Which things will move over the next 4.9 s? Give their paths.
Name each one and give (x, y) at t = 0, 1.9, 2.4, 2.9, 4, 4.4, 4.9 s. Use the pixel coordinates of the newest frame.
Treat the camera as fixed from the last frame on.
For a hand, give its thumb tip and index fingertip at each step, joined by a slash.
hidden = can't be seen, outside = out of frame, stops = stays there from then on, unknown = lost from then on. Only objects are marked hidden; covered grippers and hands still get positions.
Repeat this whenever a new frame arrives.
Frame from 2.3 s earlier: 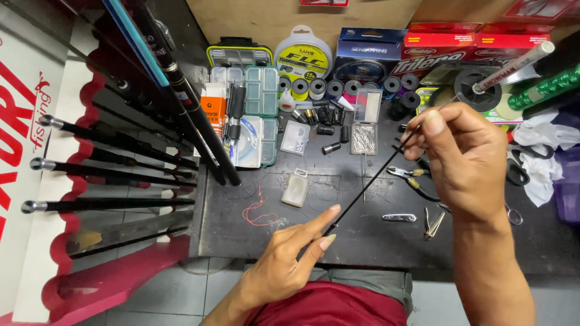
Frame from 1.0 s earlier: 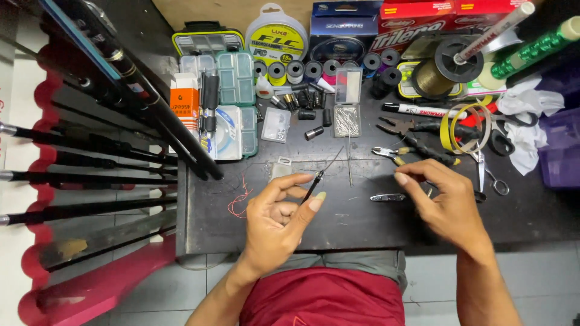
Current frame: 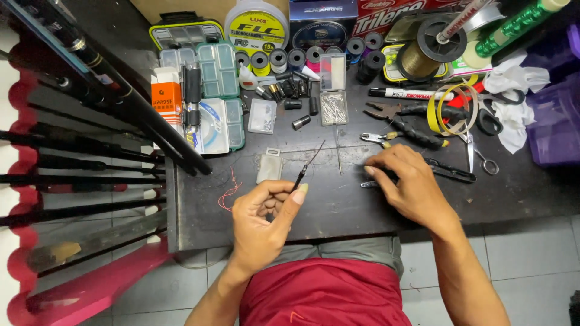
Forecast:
thin black fishing rod tip section: (298, 180) (293, 179) (297, 171) (301, 170) (324, 141) (320, 132) (336, 110)
left hand: (303, 193)/(299, 193) (298, 191)/(295, 191) (301, 187)/(299, 189) (304, 185)/(302, 186) (330, 151)/(326, 144) (336, 128)/(310, 88) (345, 109)/(333, 90)

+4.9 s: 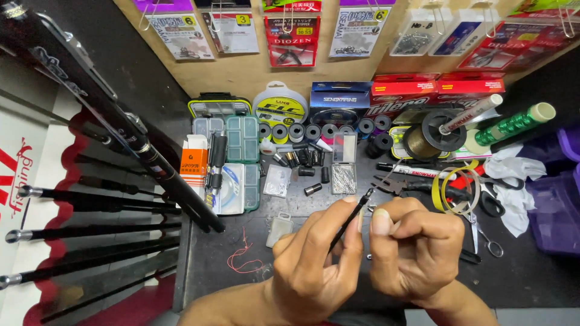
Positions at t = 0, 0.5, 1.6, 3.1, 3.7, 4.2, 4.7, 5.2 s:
thin black fishing rod tip section: (349, 220) (364, 200) (364, 201) (358, 208) (351, 209) (344, 211) (349, 207) (348, 204)
left hand: (357, 218)/(348, 205) (359, 214)/(354, 203) (352, 220)/(365, 201) (345, 218)/(354, 205) (339, 210)/(344, 204) (335, 207)/(338, 201) (340, 210)/(339, 204) (339, 210)/(338, 204)
right hand: (380, 218)/(402, 231) (374, 213)/(396, 222) (388, 218)/(396, 173) (369, 206)/(372, 196) (362, 208)/(365, 195) (376, 219)/(386, 202) (366, 211)/(366, 219) (368, 210)/(365, 213)

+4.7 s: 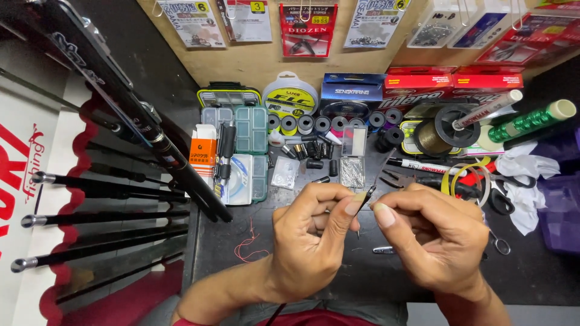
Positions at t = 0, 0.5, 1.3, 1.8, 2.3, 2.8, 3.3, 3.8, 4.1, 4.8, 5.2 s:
thin black fishing rod tip section: (363, 202) (363, 199) (362, 200) (361, 200) (370, 214) (360, 211) (358, 211) (357, 213) (356, 213) (348, 225) (368, 194)
left hand: (354, 205)/(353, 199) (353, 205)/(352, 199) (354, 204)/(352, 198) (348, 211)/(350, 187) (376, 220)/(358, 180) (374, 212)/(352, 190) (374, 212)/(357, 200) (374, 214)/(362, 210) (378, 216)/(375, 194) (383, 227)/(377, 198) (361, 217)/(365, 207)
right hand: (381, 206)/(379, 214) (382, 205)/(378, 208) (376, 206)/(376, 206) (395, 207)/(396, 211) (418, 206)/(423, 199) (464, 183)/(458, 181) (484, 173)/(463, 169) (441, 186)/(428, 189) (425, 197)/(415, 194) (389, 216)/(387, 216) (394, 216)/(382, 222)

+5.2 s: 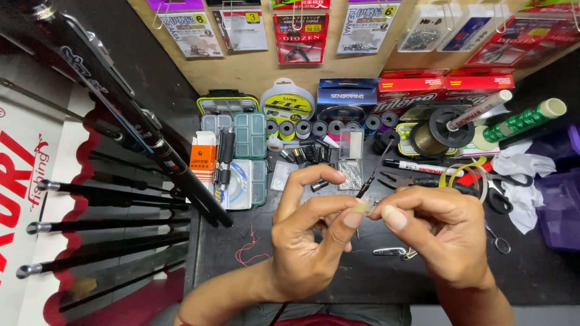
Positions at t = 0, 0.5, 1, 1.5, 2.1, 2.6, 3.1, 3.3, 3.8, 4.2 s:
thin black fishing rod tip section: (361, 193) (362, 192) (363, 191) (363, 196) (362, 204) (362, 203) (367, 195) (367, 198) (375, 200) (371, 202)
left hand: (354, 215)/(358, 206) (351, 211)/(356, 204) (348, 212)/(353, 206) (348, 210)/(345, 197) (362, 214)/(348, 184) (360, 214)/(360, 194) (356, 217)/(366, 194) (353, 217)/(368, 198) (361, 219)/(377, 204) (358, 220)/(361, 206)
right hand: (388, 214)/(377, 221) (382, 219)/(371, 211) (407, 197)/(385, 190) (396, 206)/(397, 209) (384, 204)/(385, 205) (382, 202)/(383, 201) (396, 217)/(412, 176) (390, 213)/(383, 172) (380, 206)/(379, 189) (375, 208)/(376, 198)

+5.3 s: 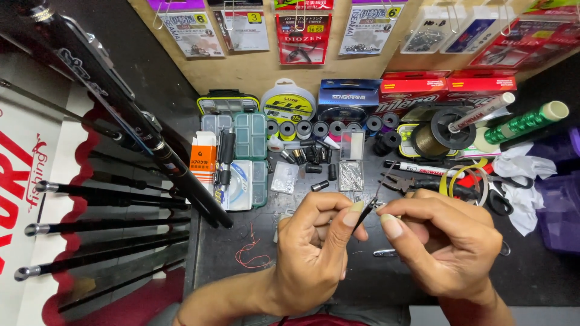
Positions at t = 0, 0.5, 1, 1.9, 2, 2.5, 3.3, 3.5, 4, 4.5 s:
thin black fishing rod tip section: (364, 213) (367, 209) (365, 208) (363, 207) (363, 207) (365, 207) (363, 215) (364, 211) (354, 227) (363, 205)
left hand: (355, 214)/(355, 213) (355, 216)/(355, 212) (356, 213)/(355, 210) (354, 210)/(354, 208) (354, 210)/(354, 208) (356, 211)/(356, 208) (357, 207)/(356, 210) (356, 208)/(350, 197) (368, 228)/(363, 197) (361, 222)/(364, 199)
right hand: (386, 216)/(383, 213) (383, 215)/(385, 220) (380, 216)/(380, 220) (379, 222)/(376, 224) (377, 220)/(375, 224) (384, 214)/(382, 221) (372, 212)/(376, 217) (372, 206)/(376, 212) (376, 202)/(383, 208) (394, 211)/(392, 219)

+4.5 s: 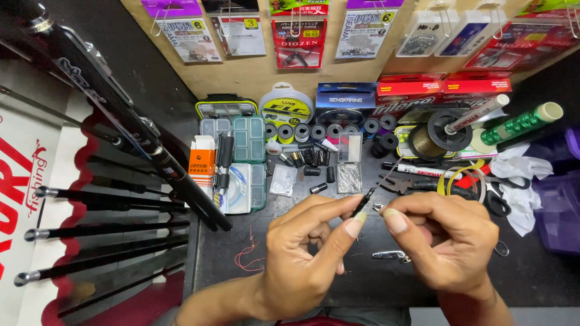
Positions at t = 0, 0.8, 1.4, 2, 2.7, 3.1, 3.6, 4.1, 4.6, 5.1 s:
thin black fishing rod tip section: (359, 207) (360, 213) (361, 206) (355, 206) (349, 200) (352, 194) (347, 198) (346, 191) (345, 187) (350, 185)
left hand: (356, 224)/(360, 201) (362, 236)/(366, 208) (352, 229)/(364, 205) (356, 225)/(354, 202) (357, 217)/(352, 189) (352, 212)/(354, 189) (354, 214)/(351, 193) (347, 210)/(349, 188) (345, 206)/(342, 176) (348, 206)/(341, 177)
right hand: (390, 213)/(388, 221) (394, 213)/(398, 221) (392, 210)/(394, 217) (396, 210)/(399, 215) (401, 206)/(403, 212) (402, 211)/(405, 215) (404, 211)/(408, 217) (407, 208)/(410, 210) (430, 194)/(428, 194) (545, 134)/(511, 135)

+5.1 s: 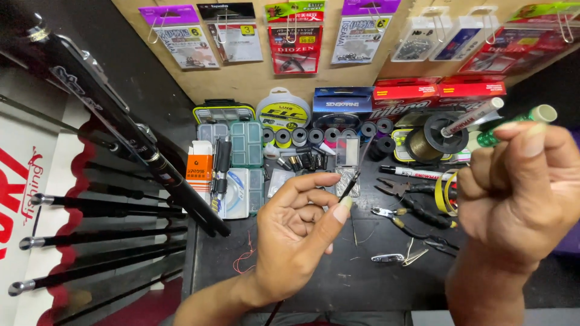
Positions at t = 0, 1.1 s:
left hand: (346, 210)/(339, 181) (342, 214)/(322, 195)
right hand: (538, 136)/(506, 138) (521, 30)/(480, 40)

